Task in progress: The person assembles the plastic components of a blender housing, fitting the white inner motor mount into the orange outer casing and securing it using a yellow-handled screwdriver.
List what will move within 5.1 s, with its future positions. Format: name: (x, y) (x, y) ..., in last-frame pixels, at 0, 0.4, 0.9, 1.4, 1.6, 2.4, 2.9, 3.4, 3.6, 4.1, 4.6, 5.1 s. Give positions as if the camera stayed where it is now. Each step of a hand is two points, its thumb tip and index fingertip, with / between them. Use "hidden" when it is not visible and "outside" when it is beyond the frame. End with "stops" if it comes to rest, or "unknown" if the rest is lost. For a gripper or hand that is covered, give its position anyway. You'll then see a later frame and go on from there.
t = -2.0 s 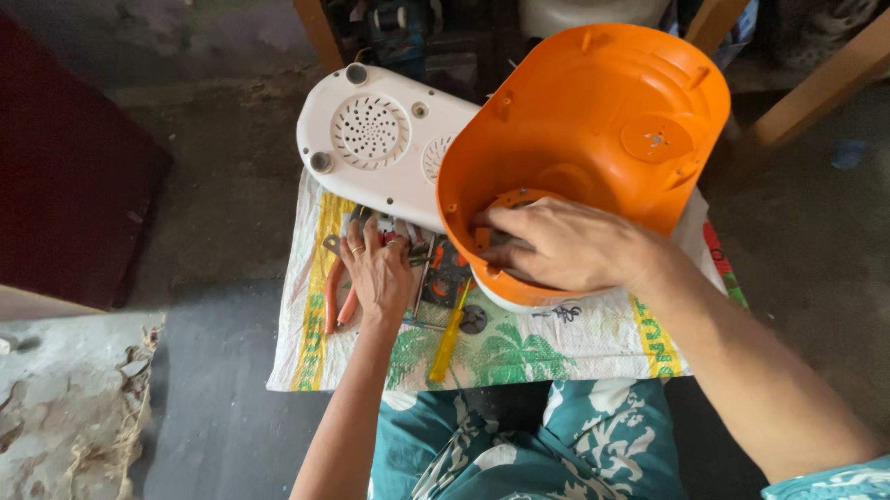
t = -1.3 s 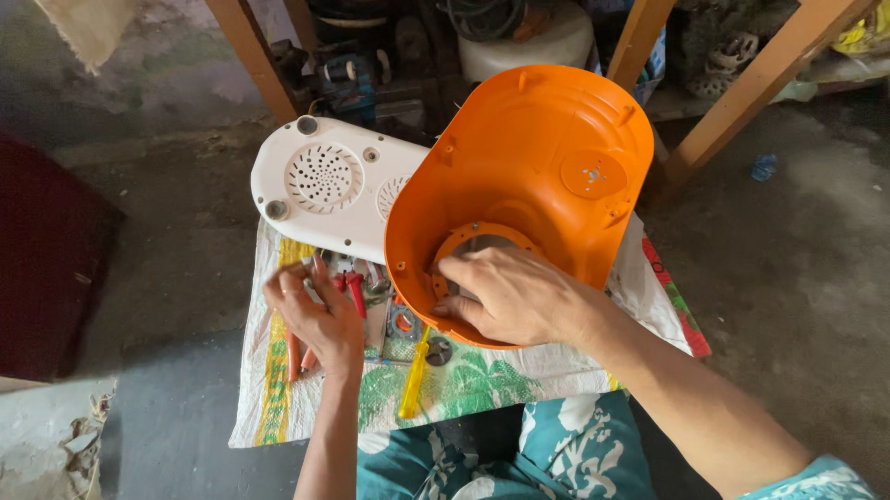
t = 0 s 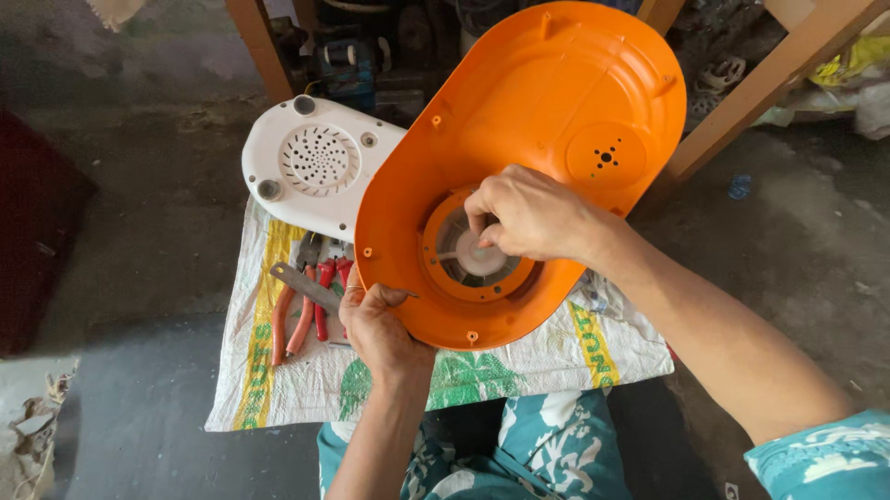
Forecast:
orange blender casing: (517, 174) (529, 178) (556, 191) (556, 192) (555, 185) (535, 180) stops
left hand: (402, 292)/(385, 243) (434, 315)/(391, 268) (464, 324)/(416, 271) (453, 204)/(451, 168) (437, 205)/(442, 166) (429, 247)/(435, 188) (430, 249)/(435, 192) (426, 248)/(432, 188) (427, 248)/(431, 188) (424, 247)/(433, 200) stops
right hand: (488, 244)/(489, 233) (504, 242)/(495, 235) (460, 254)/(444, 250) (441, 262)/(436, 250) (445, 267)/(452, 259) (444, 263)/(449, 260) (471, 246)/(450, 239) (462, 256)/(462, 251) (459, 262)/(464, 257) (448, 277)/(461, 275) (460, 282)/(476, 281) (463, 284)/(472, 279)

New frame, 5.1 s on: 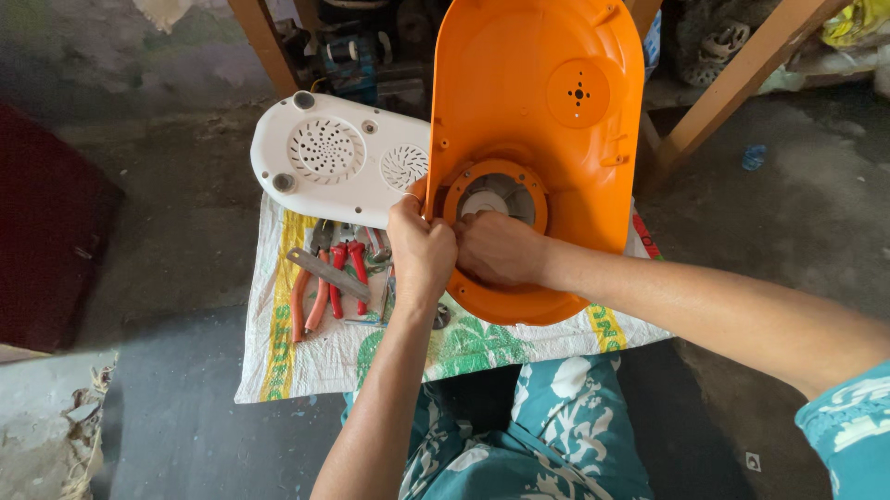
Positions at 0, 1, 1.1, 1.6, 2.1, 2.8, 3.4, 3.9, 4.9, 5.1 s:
orange blender casing: (534, 156) (534, 152) (535, 158) (539, 157) (543, 155) (548, 154) (532, 152) (524, 150) (508, 137) (501, 141)
left hand: (433, 226)/(434, 175) (431, 228)/(433, 183) (431, 226)/(436, 181) (428, 193)/(438, 156) (420, 194)/(439, 158) (422, 198)/(439, 162) (423, 195)/(424, 160) (430, 213)/(434, 166) (443, 137)/(402, 108) (426, 152)/(427, 122)
right hand: (469, 263)/(477, 258) (467, 264)/(486, 263) (468, 262)/(483, 260) (402, 386)/(398, 372) (368, 300)/(356, 284) (379, 249)/(382, 243) (386, 255)/(390, 251) (447, 413)/(451, 404) (523, 191)/(515, 186) (523, 177)/(515, 171)

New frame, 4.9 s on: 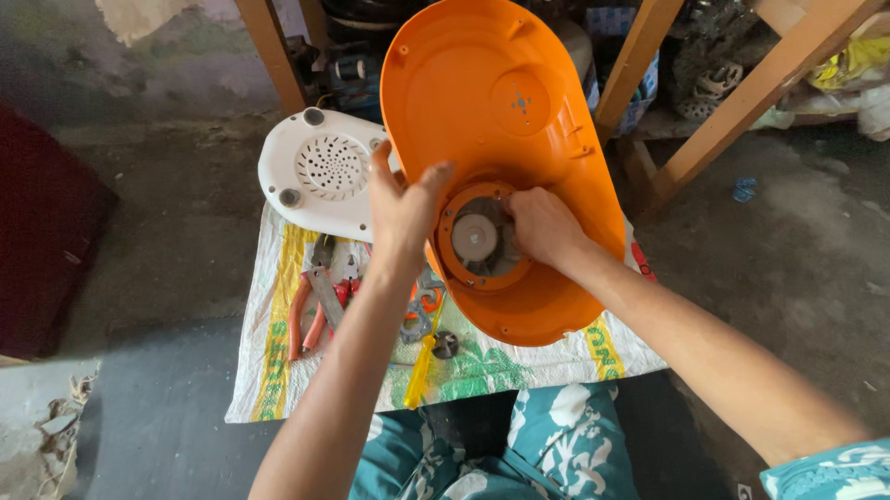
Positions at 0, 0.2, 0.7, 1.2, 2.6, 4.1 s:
orange blender casing: (503, 169) (496, 173) (500, 172) (503, 175) (507, 179) (512, 188)
left hand: (441, 168)/(401, 139) (423, 181)/(425, 153) (427, 182)/(427, 155) (434, 188)/(433, 158) (439, 191)/(443, 162) (441, 188)/(448, 160)
right hand: (516, 222)/(509, 216) (516, 208)/(509, 202) (522, 212)/(521, 201) (513, 209)/(505, 200) (516, 214)/(512, 202) (502, 215)/(517, 199)

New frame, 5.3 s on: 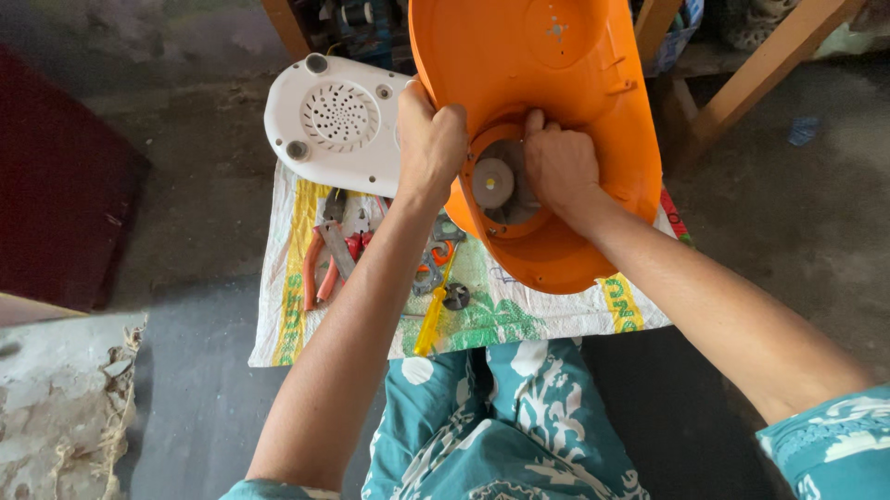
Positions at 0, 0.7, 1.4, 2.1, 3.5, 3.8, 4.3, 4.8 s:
orange blender casing: (534, 125) (539, 122) (533, 113) (531, 103) (545, 121) (551, 124) (537, 111) (539, 107)
left hand: (453, 103)/(460, 90) (457, 98)/(461, 78) (455, 97)/(465, 88) (447, 104)/(459, 92) (448, 92)/(460, 77) (448, 89)/(455, 64) (447, 90)/(459, 77) (453, 92)/(463, 80)
right hand: (539, 144)/(544, 127) (541, 144)/(543, 131) (540, 139)/(547, 134) (540, 140)/(545, 129) (430, 277)/(444, 280) (416, 248)/(413, 242) (409, 245)/(410, 238) (407, 235)/(410, 231)

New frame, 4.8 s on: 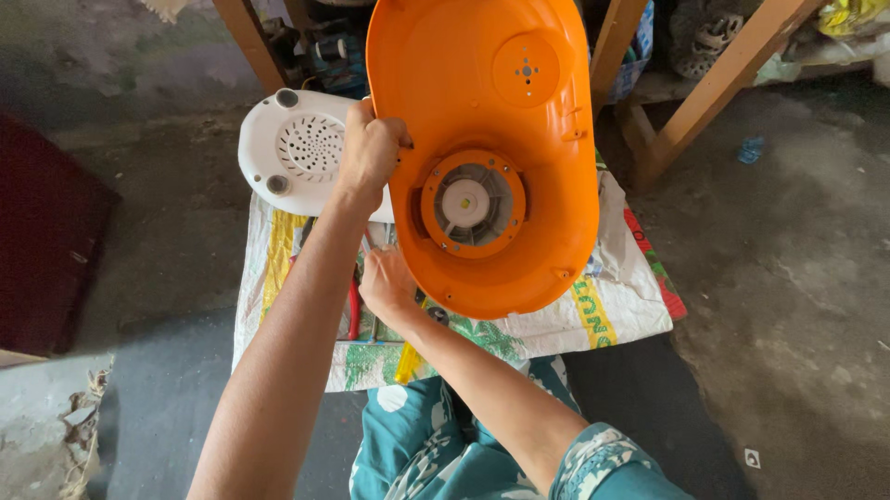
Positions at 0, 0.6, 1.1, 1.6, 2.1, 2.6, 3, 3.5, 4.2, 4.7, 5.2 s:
orange blender casing: (484, 146) (486, 145) (487, 139) (490, 137) (490, 132) (490, 136) (492, 135) (495, 141) (492, 147) (505, 162) (498, 160)
left hand: (401, 134)/(411, 123) (405, 128)/(416, 119) (399, 116)/(409, 107) (399, 115)/(406, 104) (398, 113)/(401, 97) (399, 114)/(410, 106) (403, 111)/(406, 96) (403, 111)/(407, 103) (400, 122)/(410, 119) (398, 121)/(395, 102) (396, 119)/(405, 113)
right hand: (370, 270)/(373, 266) (397, 401)/(389, 392) (519, 223)/(509, 224) (526, 223)/(516, 217) (525, 216)/(514, 215) (521, 221)/(513, 221) (513, 218)/(519, 221) (508, 227)/(518, 233) (503, 236)/(517, 240) (501, 232)/(511, 227) (377, 384)/(400, 350)

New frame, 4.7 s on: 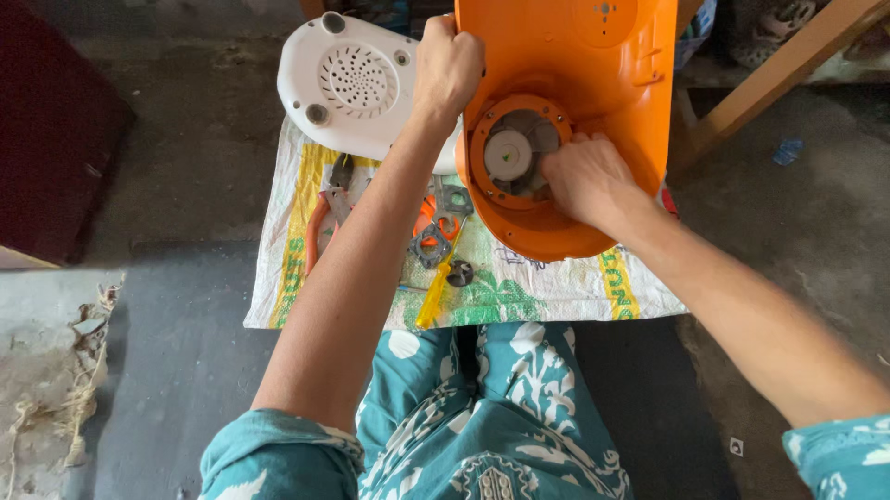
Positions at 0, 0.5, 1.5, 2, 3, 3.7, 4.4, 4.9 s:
orange blender casing: (566, 104) (559, 101) (555, 65) (553, 69) (550, 61) (550, 62) (548, 62) (543, 59)
yellow-handled screwdriver: (437, 286) (434, 286) (569, 92) (557, 54) (553, 70) (553, 62) (529, 47) (530, 56)
left hand: (462, 43)/(459, 23) (460, 41)/(468, 37) (465, 31)/(469, 22) (464, 37)/(470, 32) (464, 36)/(474, 35) (463, 38)/(472, 43) (460, 32)/(467, 29) (460, 33)/(470, 32)
right hand: (547, 180)/(558, 176) (404, 314)/(429, 285) (583, 80)/(605, 39) (571, 42)/outside (562, 60)/(579, 17) (566, 46)/(590, 7) (537, 9)/outside (529, 26)/outside

